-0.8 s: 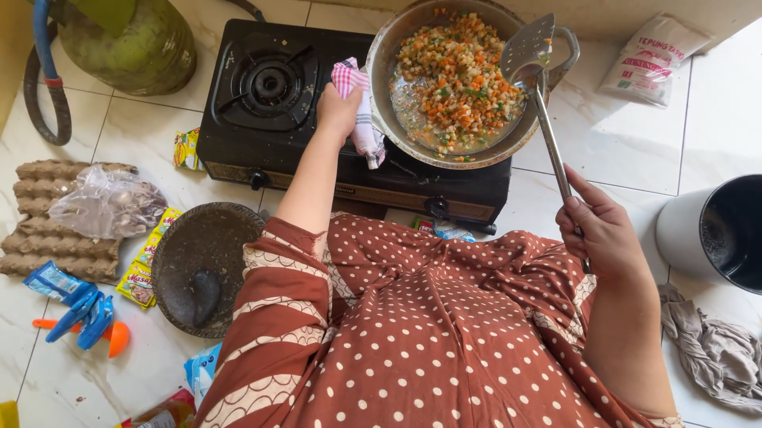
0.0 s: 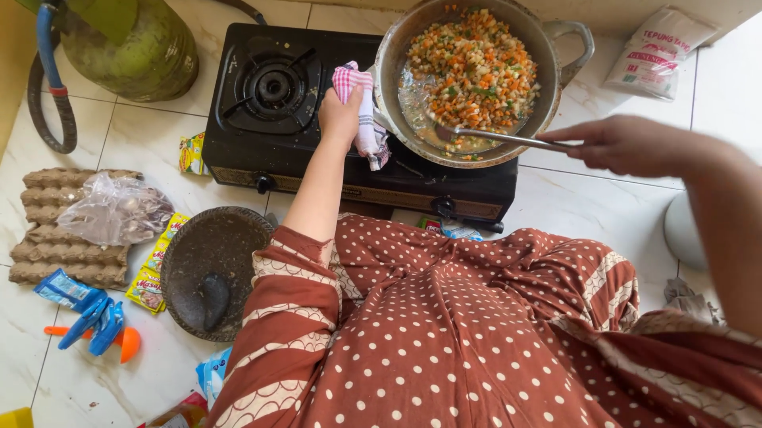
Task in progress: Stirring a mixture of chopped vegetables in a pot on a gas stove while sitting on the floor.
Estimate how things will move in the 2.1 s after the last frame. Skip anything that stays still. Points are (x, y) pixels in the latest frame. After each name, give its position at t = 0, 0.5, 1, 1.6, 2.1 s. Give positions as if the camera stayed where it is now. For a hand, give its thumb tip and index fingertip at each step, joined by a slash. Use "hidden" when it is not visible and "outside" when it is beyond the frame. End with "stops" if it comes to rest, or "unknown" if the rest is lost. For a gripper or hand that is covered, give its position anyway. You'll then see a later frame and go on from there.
metal slotted spatula: (514, 139) (461, 124) (484, 87) (532, 106) (460, 121)
pink and white checked cloth: (362, 112) (301, 176) (298, 193) (311, 189) (311, 194)
left hand: (357, 90)/(351, 98) (298, 159)/(282, 158) (294, 185)/(271, 180) (345, 204)/(318, 185) (343, 201)/(316, 185)
right hand: (579, 157)/(547, 144) (494, 147)/(479, 126) (525, 134)/(517, 111) (575, 163)/(566, 139) (508, 172)/(496, 144)

